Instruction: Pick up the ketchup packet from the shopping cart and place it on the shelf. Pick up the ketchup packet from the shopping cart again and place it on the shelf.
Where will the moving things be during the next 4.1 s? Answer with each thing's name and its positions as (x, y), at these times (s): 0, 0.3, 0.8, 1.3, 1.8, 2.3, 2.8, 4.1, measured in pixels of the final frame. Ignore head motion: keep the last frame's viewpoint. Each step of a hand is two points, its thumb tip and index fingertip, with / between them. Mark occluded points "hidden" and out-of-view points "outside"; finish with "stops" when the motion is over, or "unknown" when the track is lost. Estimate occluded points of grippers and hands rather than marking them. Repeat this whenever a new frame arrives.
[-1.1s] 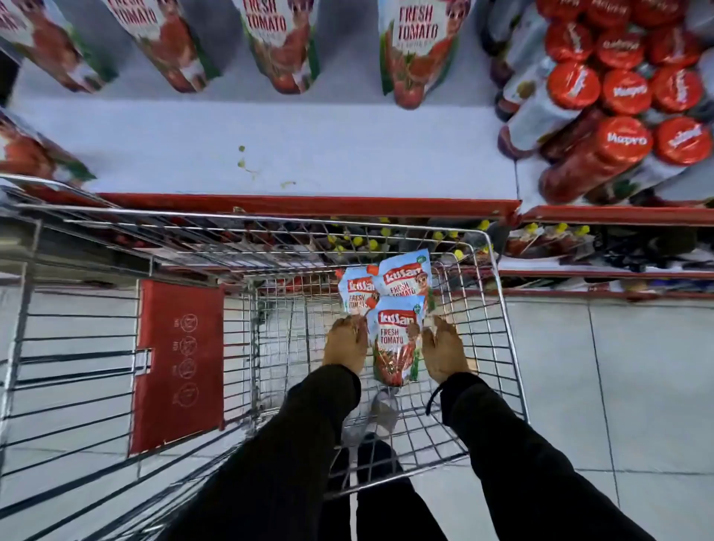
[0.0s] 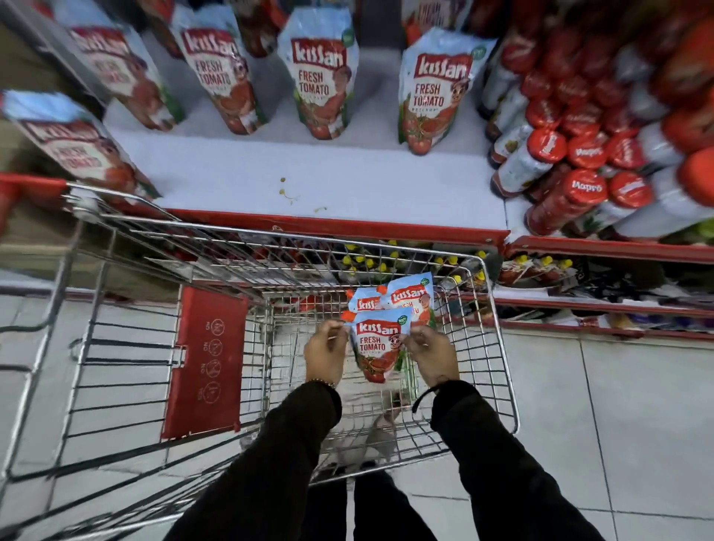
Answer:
Kissan ketchup pouch: (377, 344) (352, 319) (269, 235) (206, 149) (205, 165) (199, 168) stops
left hand: (347, 326)/(346, 333) (308, 307)/(311, 310) (197, 218)/(201, 212) (126, 118)/(127, 117) (131, 135)/(138, 139) (173, 192)/(143, 170) (341, 295)/(334, 277) (379, 309)/(384, 310)
right hand: (405, 342)/(405, 340) (380, 315)/(382, 310) (291, 226)/(293, 220) (234, 143)/(236, 141) (225, 157)/(230, 155) (255, 188)/(266, 168) (380, 298)/(388, 285) (431, 300)/(429, 300)

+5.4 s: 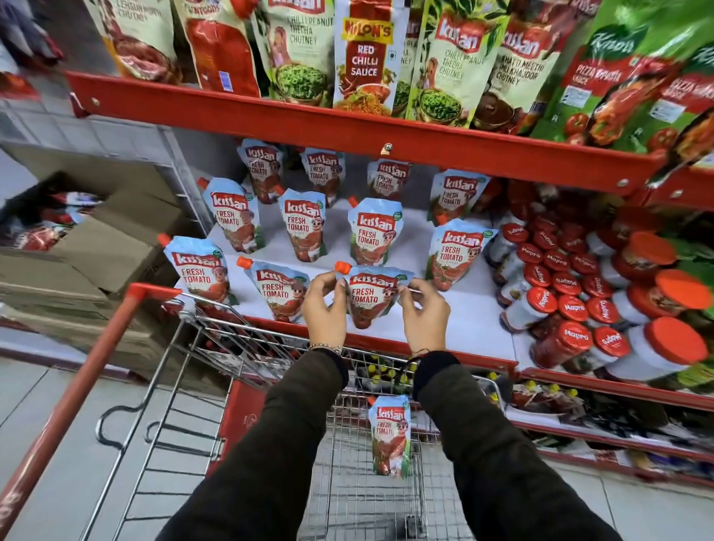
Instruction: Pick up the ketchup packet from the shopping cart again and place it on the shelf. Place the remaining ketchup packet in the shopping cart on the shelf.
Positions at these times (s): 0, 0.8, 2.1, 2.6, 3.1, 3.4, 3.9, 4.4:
Kissan ketchup pouch: (389, 435) (389, 435) (390, 433) (393, 437) (402, 434) (415, 427) (450, 372) (470, 309)
left hand: (341, 281)/(341, 277) (339, 291)/(334, 279) (370, 437)/(369, 427) (372, 438)/(373, 436) (376, 428)/(376, 428) (386, 419)/(385, 419) (417, 365)/(421, 364) (437, 297)/(438, 297)
right hand: (404, 289)/(401, 286) (396, 305)/(398, 295) (414, 431)/(410, 428) (409, 433)/(411, 433) (434, 434)/(429, 434) (441, 429)/(442, 423) (482, 378)/(481, 371) (502, 310)/(502, 305)

